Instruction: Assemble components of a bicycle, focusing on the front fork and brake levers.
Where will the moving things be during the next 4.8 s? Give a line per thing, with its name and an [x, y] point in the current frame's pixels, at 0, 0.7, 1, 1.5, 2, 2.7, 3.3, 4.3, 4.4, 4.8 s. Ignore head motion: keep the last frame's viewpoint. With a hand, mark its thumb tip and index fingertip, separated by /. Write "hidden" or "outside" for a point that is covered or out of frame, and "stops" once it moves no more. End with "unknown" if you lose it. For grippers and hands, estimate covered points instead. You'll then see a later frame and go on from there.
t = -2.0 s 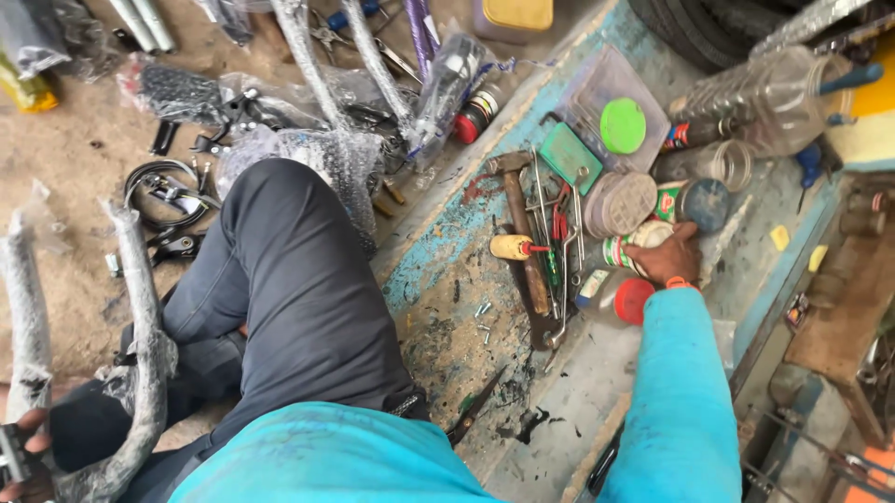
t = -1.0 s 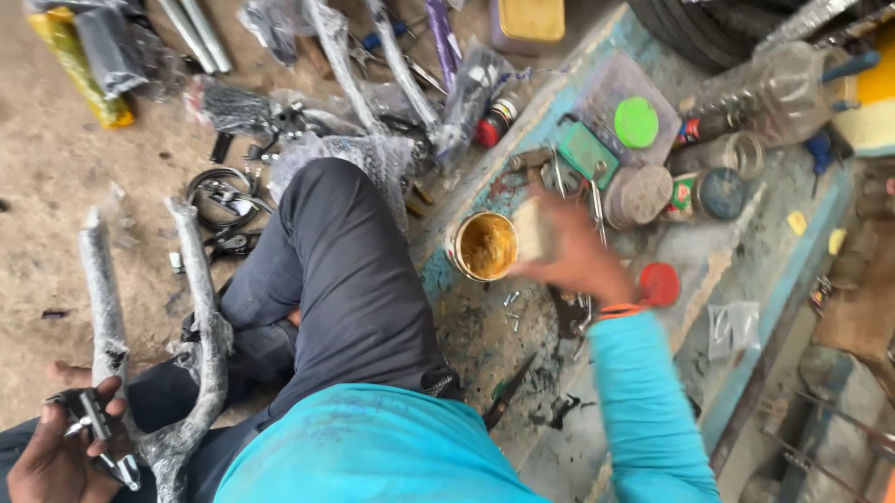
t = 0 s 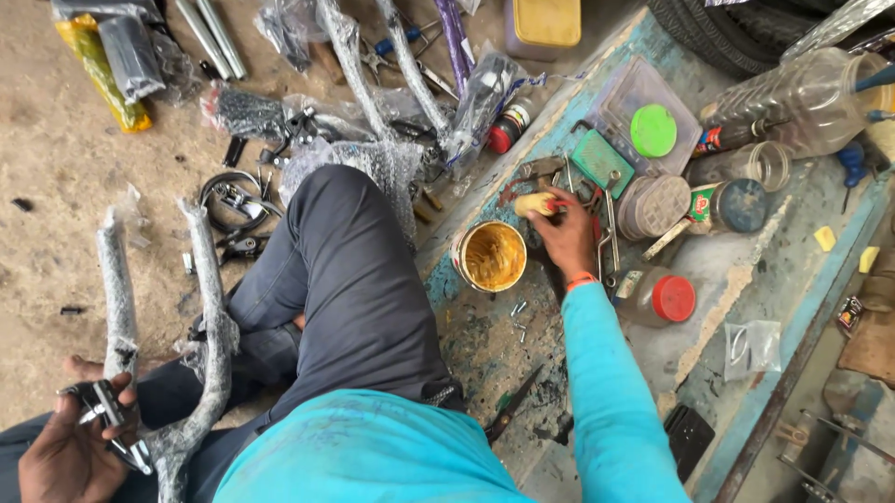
bubble-wrapped bicycle fork: [171, 444] [171, 444] [171, 444] [179, 442] [175, 437] [44, 467] [48, 474] outside outside [35, 467]
black and silver brake arms: [106, 412] [90, 423] outside outside outside hidden hidden hidden hidden hidden
yellow oil bottle with red nozzle: [536, 205] [517, 211] stops
left hand: [62, 410]/[123, 390] [36, 423]/[83, 407] [37, 483]/[80, 485] outside outside outside outside outside outside outside
right hand: [533, 215]/[551, 190] [498, 319]/[499, 284] [498, 301]/[497, 276] [235, 358]/[190, 317] [180, 334]/[147, 300] [168, 341]/[146, 302] [174, 335]/[136, 301] [216, 310]/[170, 333] [214, 304]/[173, 328] [199, 286]/[156, 299]

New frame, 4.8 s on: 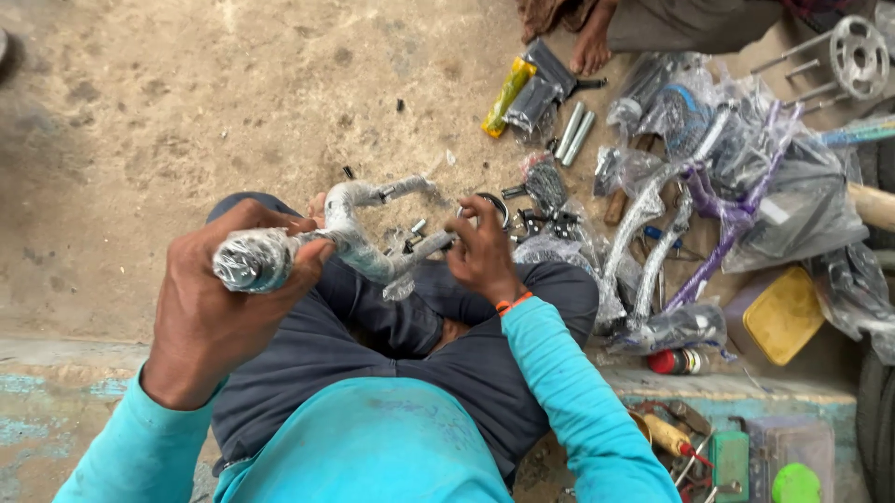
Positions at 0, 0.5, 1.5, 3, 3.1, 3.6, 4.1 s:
left hand: [325, 255]/[306, 243] [335, 249]/[309, 240] [322, 259]/[304, 246] [317, 267]/[294, 263] stops
right hand: [453, 244]/[440, 227] [432, 252]/[425, 231] [439, 253]/[428, 242] [426, 193]/[389, 191] [425, 191]/[392, 188] [419, 191]/[399, 185] [413, 205]/[393, 185]

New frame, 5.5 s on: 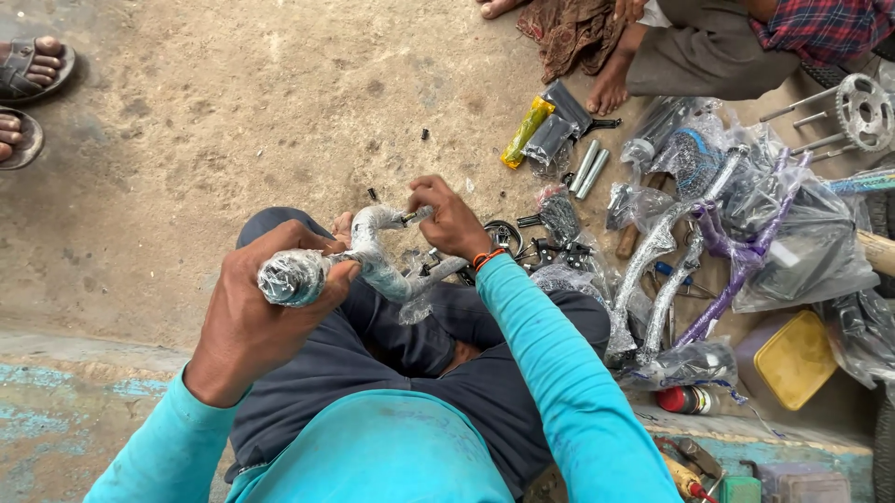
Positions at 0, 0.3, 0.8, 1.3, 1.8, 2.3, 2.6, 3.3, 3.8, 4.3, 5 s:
bubble-wrapped bicycle fork: [371, 258] [366, 255] [368, 251] [367, 253] [367, 250] [365, 249] [367, 249] [367, 251] [373, 248] [371, 247] [389, 251]
left hand: [354, 271]/[334, 262] [357, 272]/[334, 259] [360, 271]/[338, 258] [357, 273]/[334, 260] [357, 269]/[332, 258] [358, 267]/[333, 256] [359, 266]/[332, 257] [358, 266]/[333, 253] [362, 263]/[339, 247] stops
right hand: [431, 223]/[413, 213] [425, 231]/[412, 222] [437, 226]/[414, 209] [442, 237]/[424, 218] [436, 247]/[422, 206] [434, 253]/[418, 207] [421, 259]/[423, 208] [442, 254]/[428, 220] [462, 290]/[446, 253] [486, 278]/[442, 256] [487, 316]/[517, 277]

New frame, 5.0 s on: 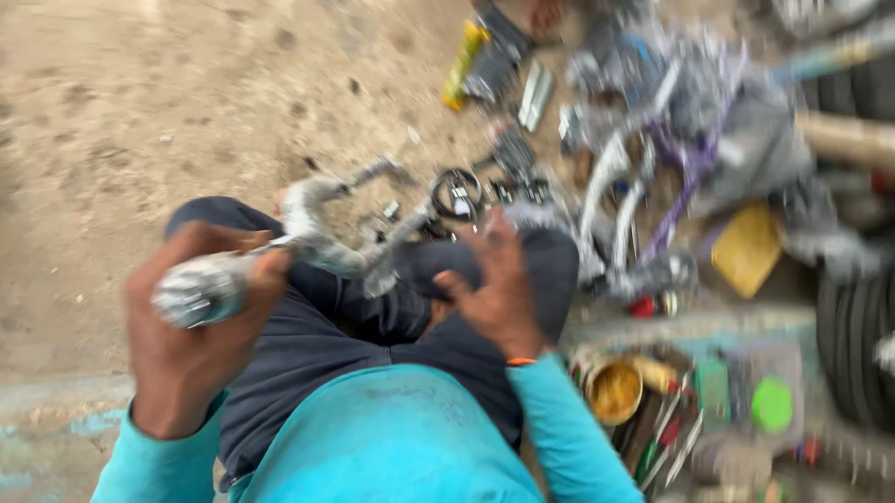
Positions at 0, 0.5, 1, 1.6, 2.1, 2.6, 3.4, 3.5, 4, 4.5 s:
bubble-wrapped bicycle fork: [312, 240] [313, 220] [314, 203] [323, 199] [314, 223] [310, 220] [319, 220] stops
yellow oil bottle with red nozzle: [654, 374] [654, 374] [664, 364] [786, 312] [509, 171] [465, 228] [434, 237] stops
right hand: [443, 276]/[466, 229] [606, 495]/[619, 498] [663, 382]/[690, 374] [799, 303]/[790, 304] [497, 186]/[540, 142] [462, 240]/[495, 206] [429, 251]/[456, 212] stops

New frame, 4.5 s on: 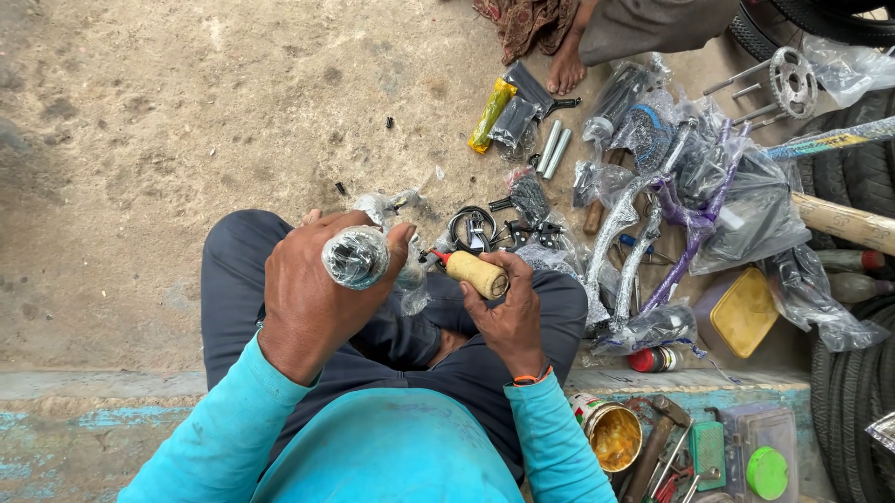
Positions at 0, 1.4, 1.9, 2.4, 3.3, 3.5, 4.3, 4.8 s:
bubble-wrapped bicycle fork: [386, 249] [373, 245] [374, 242] [347, 260] [330, 271] [331, 271] [341, 269] [340, 269]
yellow oil bottle with red nozzle: [475, 272] [449, 214] [477, 209] [450, 215] [440, 215] [443, 217] [474, 253] [473, 254]
left hand: [410, 236]/[367, 257] [395, 238]/[359, 256] [393, 240]/[361, 253] [331, 268]/[326, 266] [311, 286]/[302, 278] [313, 286]/[306, 279] [321, 277]/[313, 272] [318, 279]/[310, 272]
right hand: [463, 287]/[495, 255] [438, 224]/[470, 193] [470, 216]/[506, 190] [450, 218]/[482, 191] [438, 218]/[467, 191] [443, 219]/[470, 194] [475, 251]/[501, 227] [475, 250]/[498, 230]

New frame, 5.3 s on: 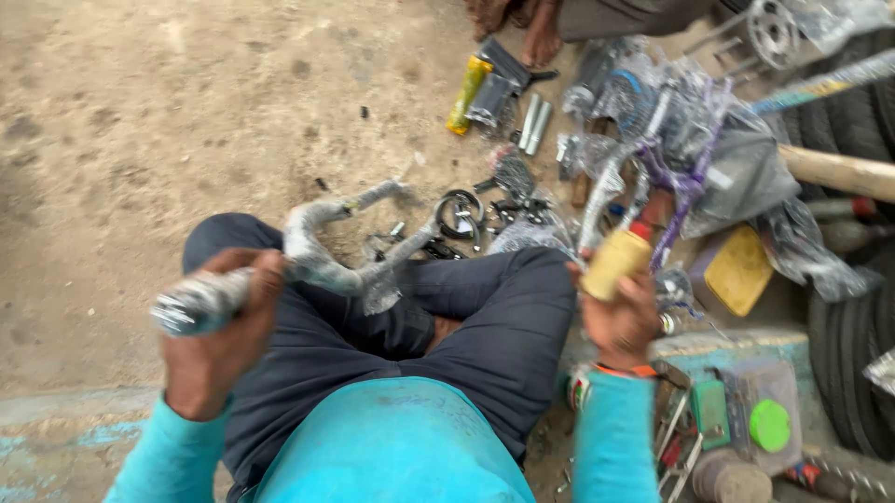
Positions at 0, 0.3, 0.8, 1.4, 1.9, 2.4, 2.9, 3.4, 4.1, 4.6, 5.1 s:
bubble-wrapped bicycle fork: [308, 260] [324, 230] [357, 217] [362, 216] [367, 214] [322, 235] [315, 253] [322, 234] [347, 268] [363, 291] [346, 308]
black and silver brake arms: hidden hidden [328, 308] [374, 305] [390, 292] [471, 248] [458, 207] [478, 188] [468, 193] [481, 177] [490, 168]
yellow oil bottle with red nozzle: [617, 263] [759, 441] [651, 463] [635, 452] [635, 452] [635, 452] [635, 452] [635, 452] hidden hidden hidden
left hand: [279, 262]/[275, 264] [253, 230]/[269, 241] [315, 245]/[316, 236] [357, 253]/[344, 230] [356, 238]/[346, 222] [289, 248]/[304, 244] [296, 278]/[302, 269] [302, 248]/[310, 243] [350, 293]/[334, 231] [339, 285]/[363, 255] [337, 294]/[345, 293]
right hand: [626, 285]/[628, 241] [744, 451]/[789, 421] [630, 458]/[678, 463] [652, 393]/[703, 328] [393, 305]/[382, 264] [500, 247]/[458, 225] [479, 191]/[446, 180] [500, 172]/[473, 160] [491, 176]/[462, 163] [503, 164]/[477, 150] [514, 159]/[489, 138]

